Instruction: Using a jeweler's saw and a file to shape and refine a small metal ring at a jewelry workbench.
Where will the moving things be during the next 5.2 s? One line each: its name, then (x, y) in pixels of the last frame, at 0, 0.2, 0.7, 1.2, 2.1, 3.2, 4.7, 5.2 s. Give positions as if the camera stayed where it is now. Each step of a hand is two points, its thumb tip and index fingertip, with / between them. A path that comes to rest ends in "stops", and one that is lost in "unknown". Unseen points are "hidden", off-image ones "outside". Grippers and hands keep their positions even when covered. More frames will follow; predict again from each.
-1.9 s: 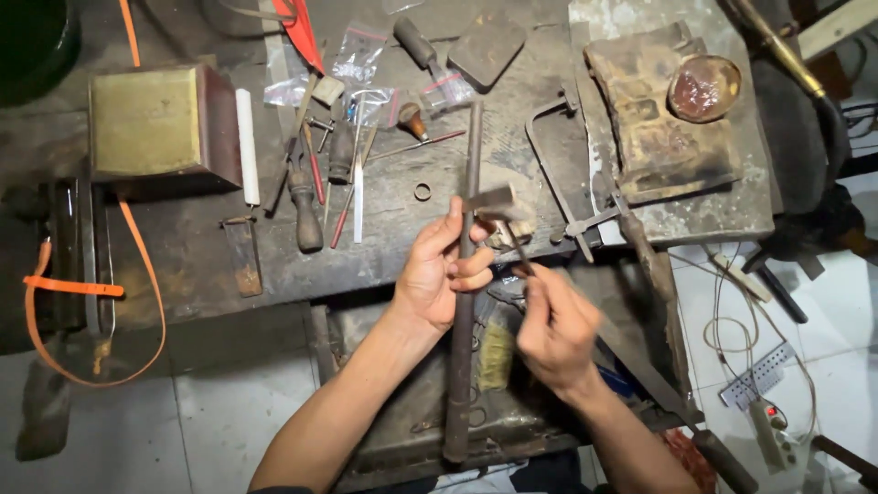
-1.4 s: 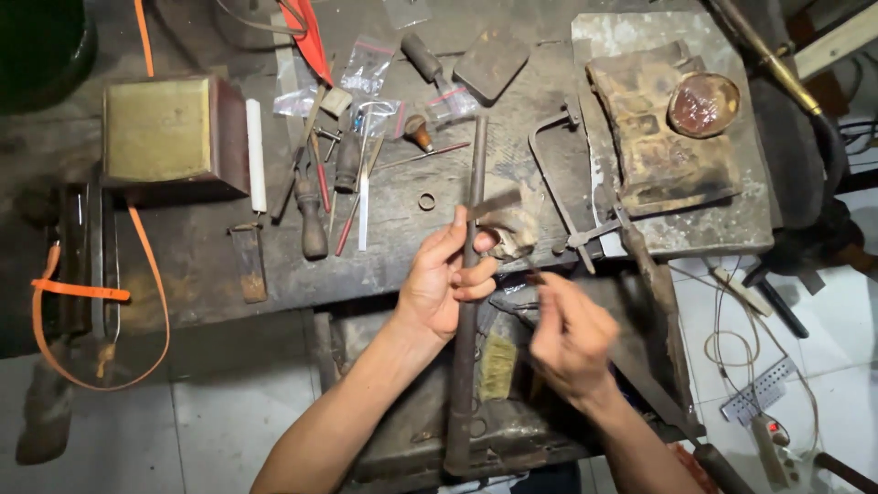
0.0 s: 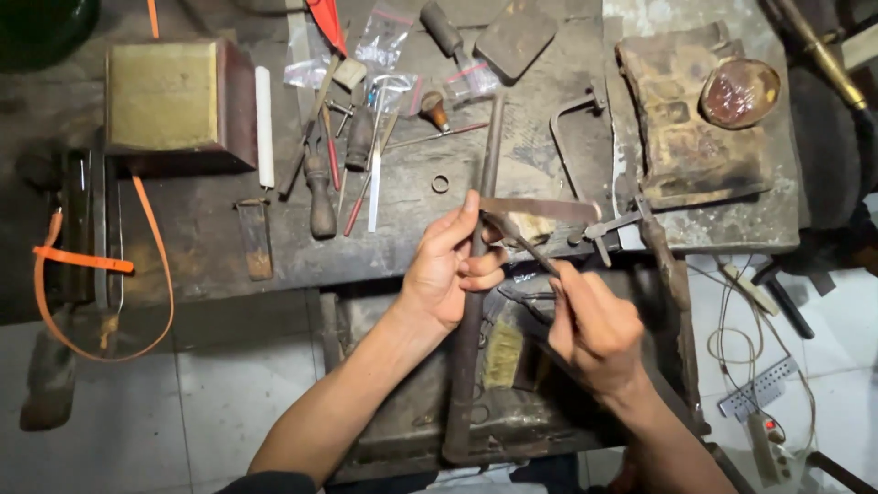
long steel ring mandrel: (475, 279) (477, 276) (472, 282) (470, 277) (494, 293) (492, 307) (480, 380) (480, 380)
copper strip with curled end: (538, 209) (550, 202) (542, 183) (535, 197) (587, 339) (577, 314) (475, 205) (519, 234)
small metal hammer: (528, 248) (545, 262) (526, 248) (527, 307) hidden hidden hidden (507, 301)
left hand: (473, 195)/(496, 215) (476, 194)/(502, 211) (472, 195)/(493, 214) (464, 200)/(468, 227) (486, 267)/(506, 275) (485, 281)/(516, 294) (475, 309)/(489, 286) (469, 315)/(493, 292)
right hand: (560, 278)/(549, 267) (564, 282)/(557, 275) (562, 276)/(545, 272) (554, 330)/(550, 323) (526, 306)/(542, 313) (504, 353)/(544, 253) (469, 383)/(470, 337) (470, 459)/(412, 387)

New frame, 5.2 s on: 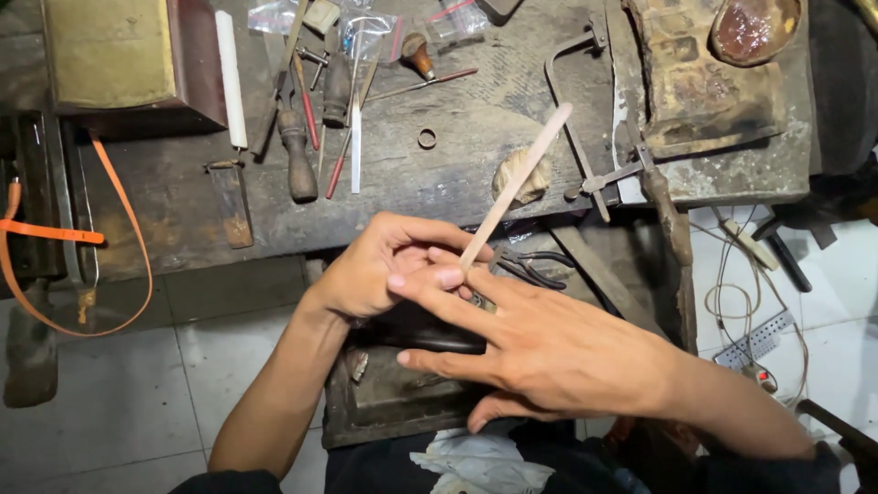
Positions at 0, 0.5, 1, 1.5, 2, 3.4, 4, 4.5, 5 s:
copper strip with curled end: (514, 188) (472, 166) (437, 190) (339, 200) (324, 210) (422, 177) (424, 181) (424, 217) (416, 218)
black-handled pliers: (536, 265) (536, 265) (536, 265) (536, 265) (536, 265) (536, 230) (538, 202) (535, 214) (529, 217)
left hand: (462, 277)/(487, 252) (461, 287)/(474, 248) (494, 291)/(495, 257) (421, 225)/(425, 218) (408, 216)/(408, 219) (490, 146)/(483, 134) (493, 158)/(491, 157) (499, 192)/(496, 178) (490, 186)/(483, 183)
right hand: (466, 424)/(403, 353) (458, 405)/(421, 348) (609, 310)/(508, 283) (501, 308)/(502, 299) (490, 344)/(502, 325) (536, 214)/(512, 184) (516, 197)/(495, 202) (509, 208)/(498, 251) (513, 214)/(499, 223)

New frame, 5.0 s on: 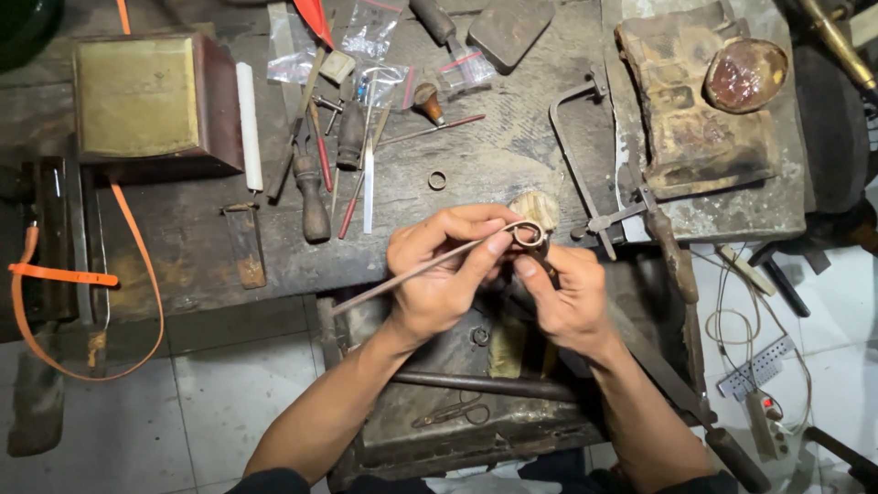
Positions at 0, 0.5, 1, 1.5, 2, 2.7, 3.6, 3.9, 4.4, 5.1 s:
copper strip with curled end: (432, 263) (462, 301) (442, 284) (446, 261) (465, 267) (457, 275) (499, 258) (499, 252) (464, 290) (425, 299)
black-handled pliers: (540, 261) (569, 276) (559, 275) (555, 298) (571, 313) (575, 297) (573, 334) (557, 351) (550, 377) (558, 316)
left hand: (507, 237)/(500, 234) (531, 270)/(524, 263) (512, 261)/(507, 263) (515, 266)/(514, 255) (524, 295)/(525, 280) (525, 283)/(524, 268) (561, 369)/(568, 299) (547, 353)/(553, 322) (533, 374)/(540, 346) (522, 311)/(522, 283)
right hand: (524, 257)/(511, 265) (554, 270)/(535, 290) (540, 264)/(523, 302) (529, 291)/(509, 296) (543, 331)/(530, 341) (539, 317)/(527, 319) (577, 329)/(564, 336) (539, 357)/(559, 358) (519, 385)/(526, 366) (542, 321)/(527, 313)

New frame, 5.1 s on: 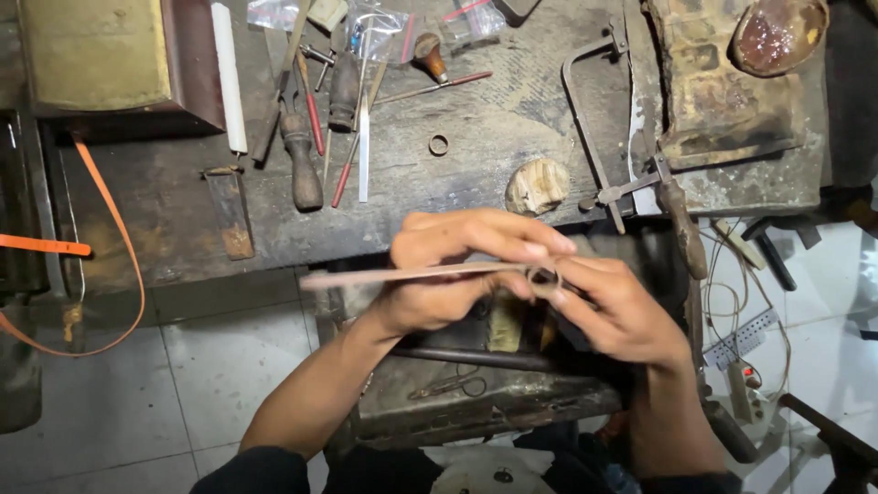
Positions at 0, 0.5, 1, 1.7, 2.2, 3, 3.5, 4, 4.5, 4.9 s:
copper strip with curled end: (428, 272) (465, 288) (464, 339) (454, 334) (452, 328) (451, 245) (480, 251) (470, 245) (461, 227) (464, 235)
black-handled pliers: (569, 291) (607, 304) (607, 304) (607, 304) (607, 304) (607, 304) (607, 304) (607, 304) (591, 302) (676, 298)
left hand: (538, 287)/(541, 257) (545, 260)/(548, 248) (558, 307)/(565, 288) (553, 311)/(559, 287) (552, 306)/(554, 280) (532, 250)/(532, 229) (544, 244)/(550, 213) (548, 229)/(540, 188) (531, 206)/(532, 164) (541, 221)/(543, 178)
right hand: (550, 295)/(533, 286) (561, 339)/(540, 305) (543, 429)/(478, 376) (555, 412)/(467, 385) (545, 427)/(460, 376) (555, 416)/(541, 352) (562, 246)/(588, 228) (503, 366)/(507, 354) (542, 300)/(544, 284) (584, 291)/(554, 263)

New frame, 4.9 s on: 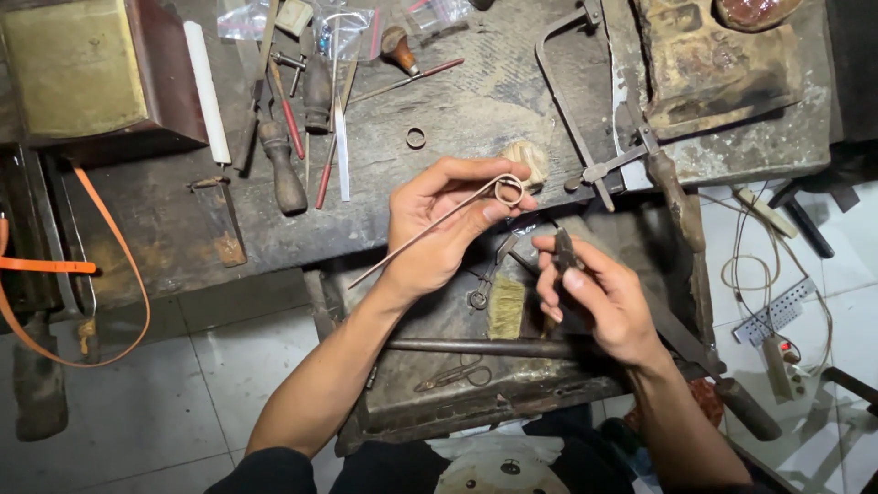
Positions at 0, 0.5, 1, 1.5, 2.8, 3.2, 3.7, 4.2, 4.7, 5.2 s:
copper strip with curled end: (432, 228) (474, 275) (479, 294) (469, 281) (478, 315) (517, 329) (488, 309) (485, 314) (498, 314) (445, 257)
black-handled pliers: (569, 274) (556, 256) (566, 271) (564, 273) (566, 279) (567, 277) (572, 260) (571, 263) (585, 267) (521, 255)
left hand: (507, 207)/(507, 164) (556, 254)/(551, 214) (562, 287)/(572, 257) (558, 292)/(573, 259) (558, 296)/(568, 254) (557, 290)/(560, 253) (558, 264)/(555, 214) (529, 259)/(554, 223) (548, 264)/(569, 225) (513, 222)/(522, 195)
right hand: (569, 274)/(538, 249) (548, 251)/(538, 239) (554, 294)/(545, 298) (545, 294)/(543, 301) (546, 309)/(552, 313) (540, 304)/(532, 297) (549, 261)/(545, 276) (557, 269)/(552, 291) (568, 267)/(564, 296) (517, 280)/(518, 264)

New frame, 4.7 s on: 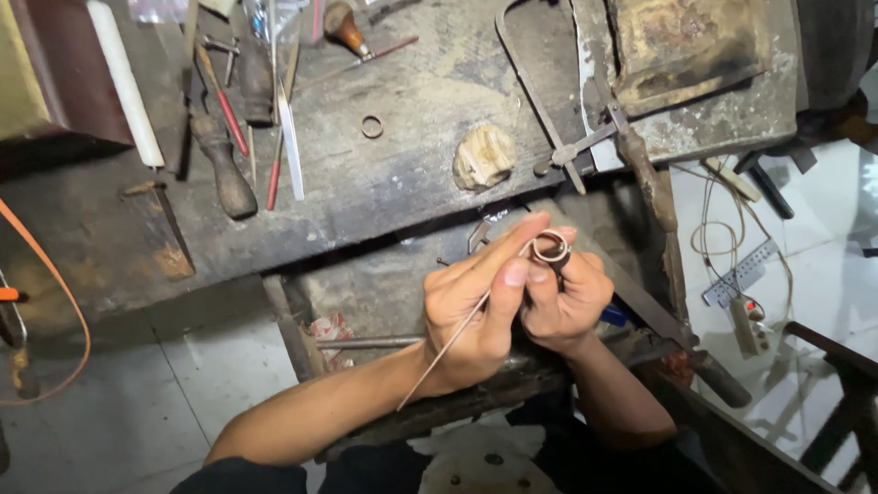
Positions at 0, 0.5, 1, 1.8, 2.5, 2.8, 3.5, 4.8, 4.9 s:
copper strip with curled end: (469, 317) (405, 265) (400, 268) (386, 289) (376, 283) (372, 285) (357, 259) (388, 202) (387, 199)
black-handled pliers: (557, 263) (493, 247) (502, 255) (530, 278) stops
left hand: (517, 266)/(538, 220) (478, 221)/(485, 192) (487, 235)/(490, 212) (483, 284)/(505, 231) (480, 284)/(498, 250) (478, 284)/(498, 247) (468, 273)/(488, 236) (461, 170)/(453, 150) (460, 170)/(457, 153)
right hand: (540, 261)/(538, 289) (490, 272)/(490, 254) (507, 303)/(456, 292) (520, 391)/(432, 359) (509, 407)/(409, 360) (503, 373)/(406, 357) (487, 373)/(392, 346) (628, 176)/(636, 144) (640, 179)/(647, 146)

